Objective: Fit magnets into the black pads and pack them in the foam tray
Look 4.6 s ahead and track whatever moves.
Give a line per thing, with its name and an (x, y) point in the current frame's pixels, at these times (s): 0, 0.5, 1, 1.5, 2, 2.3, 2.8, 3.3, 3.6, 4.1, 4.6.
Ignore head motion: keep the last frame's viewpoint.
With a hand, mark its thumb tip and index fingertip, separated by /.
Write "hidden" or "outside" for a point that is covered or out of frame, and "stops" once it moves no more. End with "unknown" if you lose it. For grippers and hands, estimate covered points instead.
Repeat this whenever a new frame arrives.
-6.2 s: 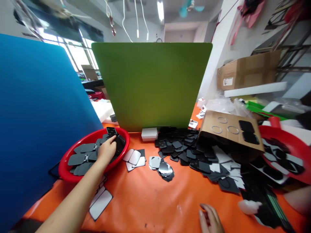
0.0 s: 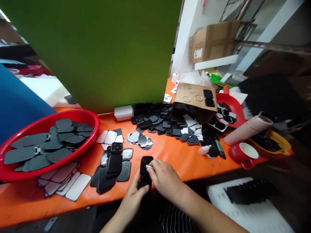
black hinged pad: (145, 173) (149, 170) (149, 171) (151, 169) (150, 171) (151, 176) (147, 178) (151, 181) (144, 176) (149, 182) (153, 170)
thin metal stick: (150, 168) (151, 170) (149, 171) (151, 175) (152, 168) (155, 174) (154, 170) (160, 182) (157, 177) (160, 186) (173, 166)
left hand: (147, 184)/(145, 168) (146, 187)/(150, 170) (148, 182)/(147, 164) (152, 181)/(153, 170) (149, 179)/(150, 164) (149, 188)/(152, 173) (148, 172)/(149, 165) (148, 188)/(155, 174) (145, 171)/(146, 167) (147, 190)/(155, 178) (155, 158)/(154, 152)
right hand: (151, 168)/(150, 169) (148, 175)/(151, 175) (150, 172)/(149, 175) (148, 175)/(150, 180) (153, 169)/(152, 176) (152, 176)/(153, 182) (154, 166)/(152, 175) (155, 172)/(156, 180) (155, 167)/(151, 176) (155, 174)/(153, 181) (171, 161)/(169, 168)

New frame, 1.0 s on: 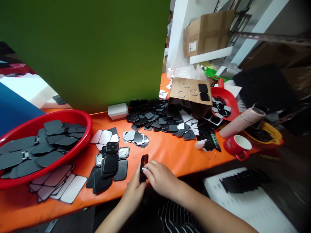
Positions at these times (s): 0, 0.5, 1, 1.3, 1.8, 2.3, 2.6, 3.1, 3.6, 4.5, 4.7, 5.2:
black hinged pad: (143, 170) (144, 168) (144, 170) (145, 175) (141, 178) (144, 181) (138, 175) (143, 182) (147, 168) (149, 157) stops
black hinged pad: (110, 161) (110, 161) (110, 161) (110, 161) (110, 161) (110, 161) (110, 161) (110, 161) (110, 161) (110, 161) (108, 158) (105, 168)
thin metal stick: (145, 170) (147, 173) (148, 166) (151, 172) (149, 168) (155, 179) (152, 175) (156, 183) (169, 163) (162, 159) (160, 159) (159, 159)
left hand: (144, 180)/(143, 162) (147, 179)/(149, 168) (144, 177)/(146, 162) (145, 186)/(148, 171) (143, 170)/(144, 163) (143, 187)/(150, 172) (140, 169)/(142, 165) (143, 188)/(150, 176) (150, 156)/(150, 150) (137, 167)/(134, 156) (115, 156)/(106, 148) (112, 162)/(113, 155)
right hand: (146, 171)/(145, 173) (143, 173)/(145, 178) (148, 167)/(148, 174) (148, 174)/(149, 180) (150, 164)/(148, 173) (151, 170)/(151, 178) (151, 165)/(147, 174) (150, 172)/(149, 179) (167, 158)/(165, 165) (162, 155)/(160, 159) (161, 157)/(159, 159) (158, 157)/(156, 158)

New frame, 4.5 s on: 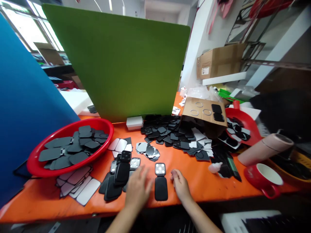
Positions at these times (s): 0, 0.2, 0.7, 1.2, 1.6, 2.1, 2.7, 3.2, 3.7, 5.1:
black hinged pad: (123, 168) (124, 164) (122, 173) (147, 181) (147, 193) (151, 178) (151, 178) (154, 178) (153, 183) (153, 194)
thin metal stick: (173, 175) (171, 175) (170, 174) (152, 174) (156, 171) (153, 177) (154, 180) (154, 186) (155, 178) (158, 194)
left hand: (148, 179)/(145, 167) (129, 164)/(122, 155) (127, 169)/(128, 163) (150, 188)/(149, 176) (151, 191)/(153, 178) (151, 194)/(152, 176) (154, 190)/(154, 173) (157, 194)/(160, 186) (154, 188)/(155, 176) (152, 202)/(158, 185)
right hand: (173, 171)/(171, 175) (172, 172)/(169, 175) (169, 172)/(166, 173) (152, 175)/(150, 176) (157, 171)/(154, 174) (151, 184)/(154, 183) (154, 182)/(153, 184) (151, 188)/(155, 192) (156, 180)/(156, 187) (158, 183)/(158, 195)

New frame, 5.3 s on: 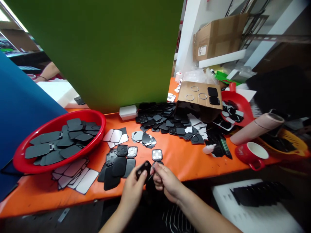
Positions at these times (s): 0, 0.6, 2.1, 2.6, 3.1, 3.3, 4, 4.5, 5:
black hinged pad: (146, 177) (145, 175) (145, 163) (143, 156) stops
black hinged pad: (120, 162) (120, 162) (120, 162) (120, 156) (116, 162) (118, 164) (136, 163) (140, 165) (141, 164)
thin metal stick: (155, 170) (159, 180) hidden hidden (250, 164) (146, 160) (140, 165) (140, 167) (143, 172)
left hand: (145, 172)/(145, 164) (146, 189)/(152, 175) (150, 173)/(155, 165) (125, 157)/(121, 149) (123, 157)/(113, 147) (126, 161)/(125, 155) (141, 174)/(144, 162) (144, 175)/(143, 157) (147, 177)/(153, 167)
right hand: (156, 164)/(152, 175) (153, 170)/(153, 179) unknown

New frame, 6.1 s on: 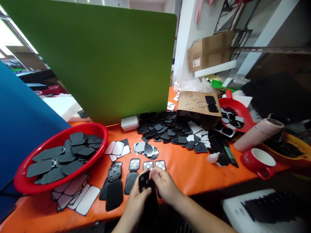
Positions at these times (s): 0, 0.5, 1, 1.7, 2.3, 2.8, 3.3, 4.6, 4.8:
black hinged pad: (148, 189) (148, 185) (138, 189) (154, 196) (179, 177) (173, 174) (174, 170) stops
black hinged pad: (132, 177) (132, 177) (132, 177) (132, 177) (132, 177) (132, 177) (134, 173) (149, 176) (147, 179)
thin metal stick: (152, 172) (153, 178) (153, 183) hidden hidden hidden hidden (149, 182) (151, 179)
left hand: (150, 186)/(147, 171) (146, 193)/(151, 177) (143, 184)/(145, 179) (152, 210)/(157, 192) (167, 171)/(164, 163) (165, 192)/(167, 177) (139, 173)/(128, 161) (154, 187)/(156, 178) (153, 186)/(152, 173)
right hand: (153, 171)/(150, 180) (152, 176)/(150, 187) (153, 174)/(150, 185) (157, 182)/(158, 195) (181, 179)/(183, 186) (179, 173)/(181, 173) (180, 171)/(176, 168) (146, 183)/(150, 184) (148, 182)/(149, 183)

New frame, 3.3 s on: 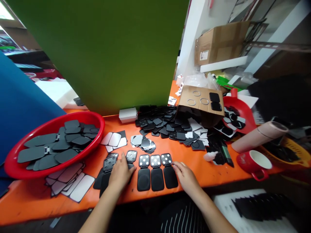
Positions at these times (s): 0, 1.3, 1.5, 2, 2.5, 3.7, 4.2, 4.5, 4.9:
black hinged pad: (129, 166) (144, 170) (142, 173) (146, 171) (148, 181) (151, 170) (145, 177) (140, 177) (146, 182)
thin metal stick: hidden (144, 176) (146, 174) (147, 176) (156, 166) hidden hidden (150, 174) hidden
left hand: (135, 166)/(124, 153) (148, 181)/(152, 172) (147, 180)/(148, 167) (150, 183)/(151, 167) (149, 174)/(151, 167) (151, 176)/(151, 165) (149, 177)/(151, 168) (142, 169)/(144, 166) (144, 186)/(151, 174)
right hand: (176, 166)/(172, 164) (141, 177)/(145, 179) (143, 176)/(144, 177) (144, 179)/(146, 181) (159, 162)/(155, 169) (153, 167)/(152, 171) (149, 168)/(149, 175) (153, 170)/(150, 181) (152, 171)/(150, 183)

